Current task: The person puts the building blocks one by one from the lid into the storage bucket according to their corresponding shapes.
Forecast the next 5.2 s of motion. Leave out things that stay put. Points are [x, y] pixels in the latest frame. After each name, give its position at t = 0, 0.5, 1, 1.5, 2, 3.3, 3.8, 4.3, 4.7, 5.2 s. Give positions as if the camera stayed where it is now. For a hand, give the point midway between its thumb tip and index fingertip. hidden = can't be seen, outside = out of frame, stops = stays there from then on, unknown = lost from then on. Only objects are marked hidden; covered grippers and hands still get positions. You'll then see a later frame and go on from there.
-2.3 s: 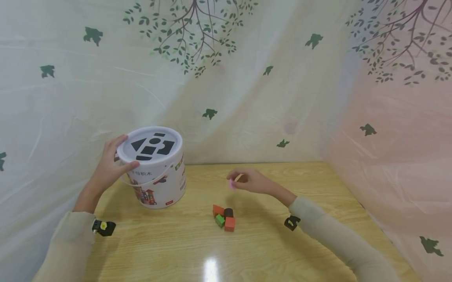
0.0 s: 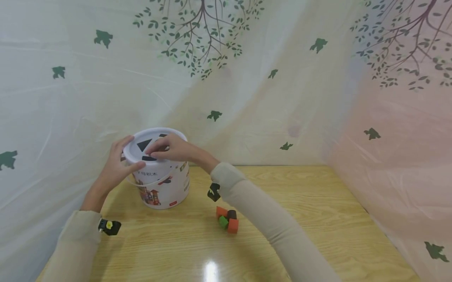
right hand: [150, 155] [152, 153] [165, 149] [195, 156] [220, 174] [232, 210] [233, 214] [236, 214] [234, 215] [239, 213]

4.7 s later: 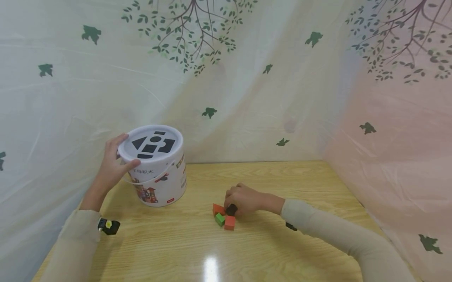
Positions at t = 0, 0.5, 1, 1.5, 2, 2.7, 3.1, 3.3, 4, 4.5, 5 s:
dark brown cylinder block: [231, 209] [234, 207] [235, 202] [231, 192] [226, 183] [212, 165] [200, 153] [196, 149] [176, 134] [161, 133] [157, 132]
right hand: [231, 213] [235, 210] [237, 206] [233, 195] [227, 186] [213, 167] [202, 154] [197, 150] [177, 135] [163, 134] [158, 132]

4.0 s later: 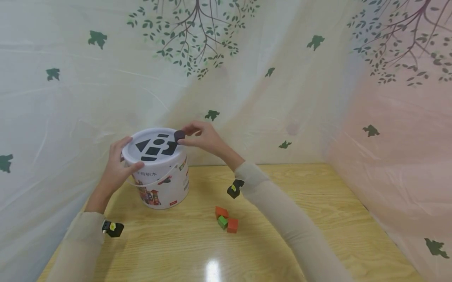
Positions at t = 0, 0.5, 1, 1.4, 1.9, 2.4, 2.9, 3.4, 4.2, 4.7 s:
dark brown cylinder block: [179, 136] [165, 136] [161, 134] [160, 136] [159, 137] [159, 137] hidden hidden hidden hidden
right hand: [180, 137] [166, 137] [162, 134] [161, 135] [160, 136] [160, 137] [162, 137] [161, 137] [165, 137] [182, 145]

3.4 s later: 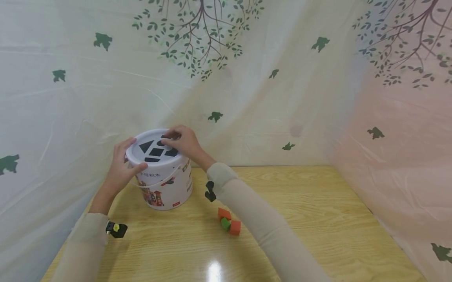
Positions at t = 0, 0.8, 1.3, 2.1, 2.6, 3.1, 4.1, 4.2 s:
right hand: [164, 138] [169, 138] [185, 146] [213, 183] [225, 204] [231, 220] [236, 222] [236, 222]

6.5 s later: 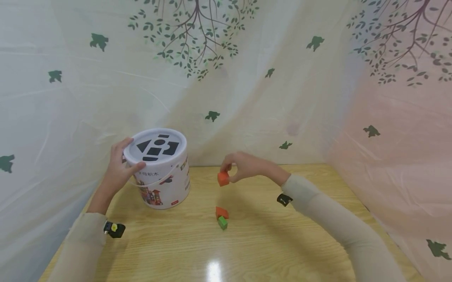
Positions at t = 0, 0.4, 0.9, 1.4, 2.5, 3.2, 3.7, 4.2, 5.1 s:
orange cube block: [223, 179] [216, 162] [201, 148] [181, 141] [157, 144] [155, 146] [154, 148] [154, 149] hidden
right hand: [226, 177] [219, 161] [204, 147] [184, 140] [159, 143] [157, 147] [156, 150] [156, 150] [161, 149]

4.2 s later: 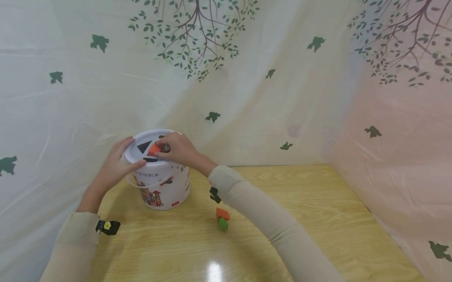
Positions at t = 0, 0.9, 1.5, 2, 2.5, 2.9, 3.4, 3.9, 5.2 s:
orange triangular block: [222, 214] [222, 214] [222, 214] [222, 214] [223, 214] [223, 215] [224, 211] [223, 211] [218, 194]
right hand: [156, 151] [162, 150] [198, 191] [219, 214] [221, 216] [222, 217] [221, 212] [224, 211] [219, 195]

